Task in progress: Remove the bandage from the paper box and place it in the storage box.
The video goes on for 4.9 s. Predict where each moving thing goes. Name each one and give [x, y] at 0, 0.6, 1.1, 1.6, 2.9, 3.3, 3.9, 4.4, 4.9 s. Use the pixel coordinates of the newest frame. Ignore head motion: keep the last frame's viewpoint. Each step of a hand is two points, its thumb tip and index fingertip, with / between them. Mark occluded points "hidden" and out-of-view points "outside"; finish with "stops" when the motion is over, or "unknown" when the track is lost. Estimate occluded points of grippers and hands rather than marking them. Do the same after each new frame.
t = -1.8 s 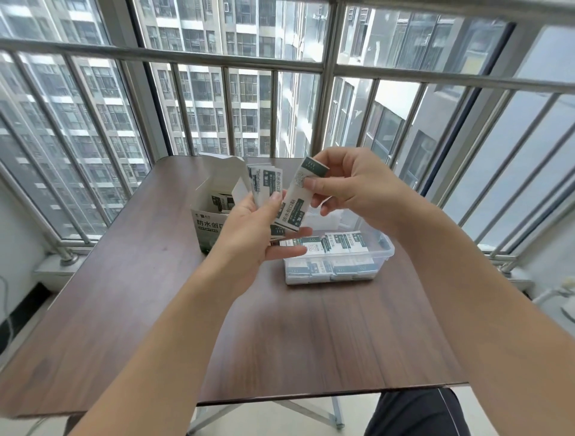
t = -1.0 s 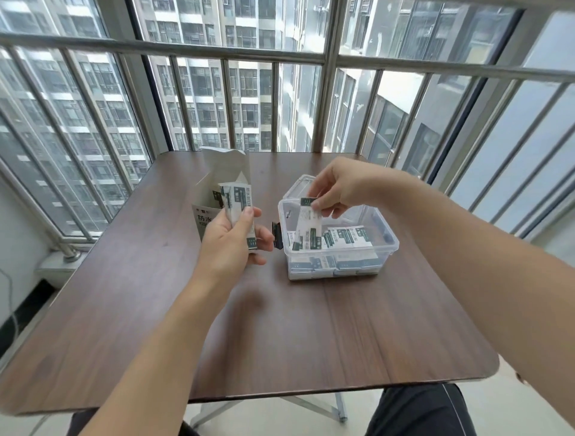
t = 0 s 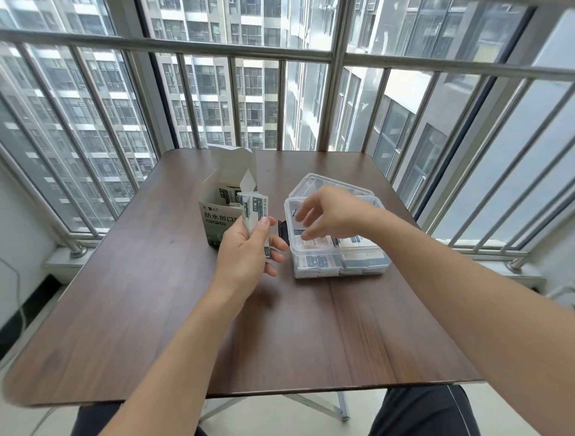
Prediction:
stack of wrapped bandages: [256, 217] [295, 208] [296, 206] [275, 188] [251, 213] [251, 211] [303, 206] [310, 207] [307, 200]
white and green wrapped bandage: hidden [300, 207] [314, 211] [308, 207] [326, 232] [322, 235] hidden hidden hidden
left hand: [266, 216]/[274, 222] [287, 187]/[315, 206] [297, 186]/[321, 200] [291, 187]/[308, 191] [258, 211]/[273, 221] [260, 209]/[274, 219] [317, 200]/[322, 219] [310, 198]/[318, 193] [306, 198]/[323, 195]
right hand: [303, 238]/[299, 221] [305, 194]/[301, 179] [313, 201]/[309, 192] [312, 195]/[310, 192] [332, 232]/[320, 222] [324, 244]/[318, 229] [297, 183]/[292, 178] [320, 197]/[322, 176] [360, 154]/[364, 136]

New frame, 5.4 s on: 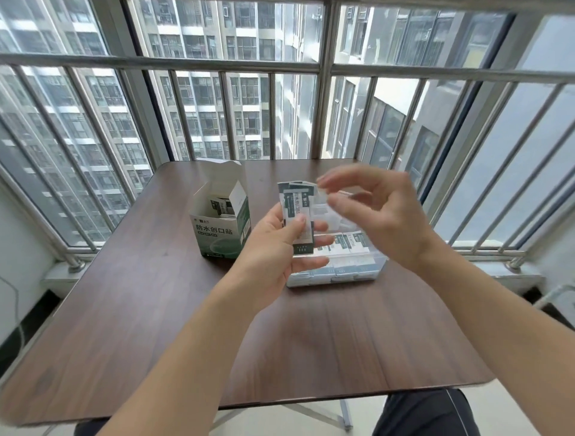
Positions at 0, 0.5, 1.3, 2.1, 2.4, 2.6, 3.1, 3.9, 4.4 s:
stack of wrapped bandages: [297, 216] [327, 189] [363, 228] [356, 243] stops
left hand: [306, 215]/[316, 203] [332, 199]/[339, 201] [328, 255]/[326, 220] [315, 254]/[315, 237] [322, 254]/[328, 227] [318, 256]/[322, 235] [316, 255]/[313, 240] [311, 254]/[318, 228] [289, 182]/[295, 175]
right hand: [324, 199]/[318, 184] [336, 180]/[332, 190] [356, 219]/[362, 222] [361, 247]/[343, 228] [342, 250]/[349, 232] [329, 249]/[331, 229] [343, 250]/[342, 233] [338, 254]/[327, 230] [295, 201]/[293, 196]

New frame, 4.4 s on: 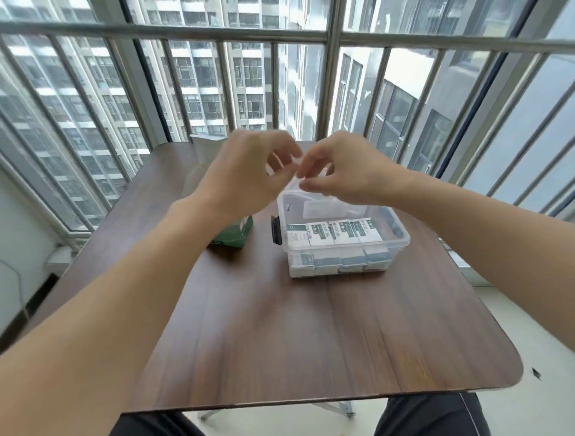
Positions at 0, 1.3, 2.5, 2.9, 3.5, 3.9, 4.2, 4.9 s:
stack of wrapped bandages: hidden hidden [266, 190] [255, 244] [273, 262] [268, 258] [266, 254] [270, 262]
left hand: [293, 163]/[300, 154] [248, 238]/[220, 193] [183, 177]/[200, 166] [244, 218]/[281, 237] [257, 240]/[289, 235] [259, 242]/[274, 227] [254, 240]/[262, 230] [268, 248]/[287, 240]
right hand: [300, 184]/[298, 178] [243, 180]/[239, 194] [288, 170]/[287, 177] [267, 234]/[268, 190] [285, 260]/[299, 224] [274, 265]/[281, 242] [280, 263]/[285, 248] [284, 255]/[279, 236]

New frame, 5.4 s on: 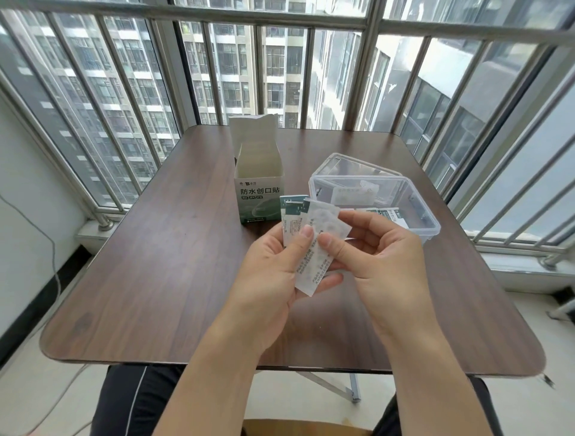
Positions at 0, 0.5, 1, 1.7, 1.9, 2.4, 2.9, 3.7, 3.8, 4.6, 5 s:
stack of wrapped bandages: [311, 239] [295, 232] [306, 236] [313, 240] [311, 220] [308, 235] [318, 247] [315, 243] [316, 245] [329, 239] [320, 233]
left hand: [312, 226]/[329, 217] [302, 224]/[313, 216] [317, 229]/[326, 221] [305, 227]/[325, 210] [325, 213]/[342, 228] [335, 230]/[341, 232] [346, 248]/[353, 236] [324, 259]/[335, 245] [327, 262]/[332, 241] [340, 237]/[349, 228] [324, 222]/[338, 214]
right hand: [319, 237]/[330, 217] [351, 221]/[363, 211] [337, 228]/[340, 216] [317, 231]/[319, 242] [313, 222]/[325, 238] [274, 294]/[292, 191] [298, 306]/[297, 192] [319, 243]/[315, 215] [320, 245]/[313, 225] [349, 228]/[356, 203] [349, 221]/[357, 204]

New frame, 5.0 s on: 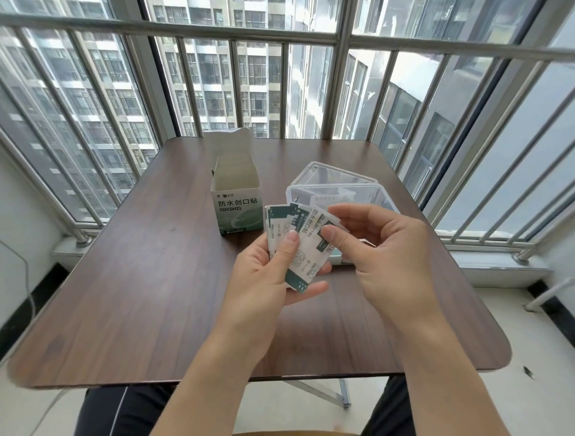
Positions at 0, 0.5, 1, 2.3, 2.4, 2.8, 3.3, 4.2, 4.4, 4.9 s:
stack of wrapped bandages: [295, 243] [285, 233] [269, 225] [255, 244] [254, 244] [254, 245] [261, 231] [267, 226] [264, 226] [252, 248]
white and green wrapped bandage: [311, 249] [308, 241] [309, 240] [305, 221] [305, 222] stops
white and green wrapped bandage: hidden hidden hidden hidden hidden hidden [284, 243] [302, 245] [302, 247] [355, 201]
left hand: [297, 232]/[311, 223] [286, 219]/[305, 216] [290, 224]/[298, 212] [264, 237]/[280, 236] [263, 238]/[280, 237] [265, 237]/[280, 237] [278, 222]/[290, 218] [285, 224]/[302, 218] [284, 222]/[302, 225] [259, 229]/[277, 239]
right hand: [321, 230]/[329, 213] [316, 228]/[316, 204] [317, 223]/[324, 204] [305, 221]/[306, 216] [301, 222]/[302, 212] [302, 224]/[299, 208] [283, 212]/[287, 213] [300, 231]/[305, 223] [301, 233]/[305, 231] [353, 195]/[357, 191]

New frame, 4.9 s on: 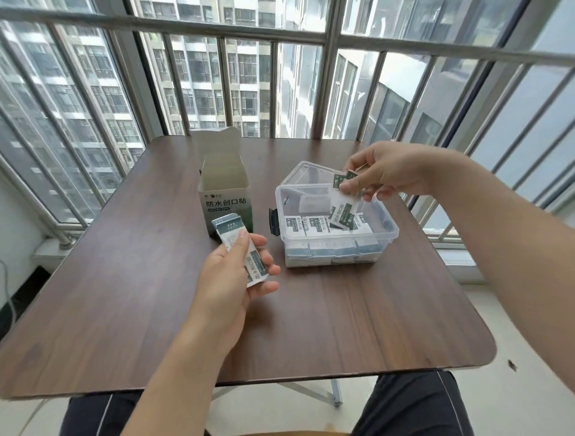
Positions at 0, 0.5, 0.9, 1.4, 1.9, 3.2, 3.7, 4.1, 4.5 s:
stack of wrapped bandages: [241, 249] [260, 215] [262, 207] [233, 239] [239, 244] [334, 188] [346, 212] [338, 220] [335, 226]
white and green wrapped bandage: [344, 201] [298, 230] [301, 220] [329, 217] [320, 222] hidden hidden hidden hidden
left hand: [247, 230]/[265, 240] [287, 199]/[318, 216] [286, 187]/[317, 200] [246, 224]/[257, 252] [258, 233]/[262, 259] [283, 184]/[314, 212] [256, 232]/[266, 242] stops
right hand: [342, 195]/[346, 191] [300, 217]/[303, 209] [304, 198]/[289, 206] [330, 204]/[326, 207] [320, 219]/[314, 212] [337, 190]/[335, 185] [344, 209]/[338, 203] [341, 225]/[336, 209] [340, 232]/[329, 211]

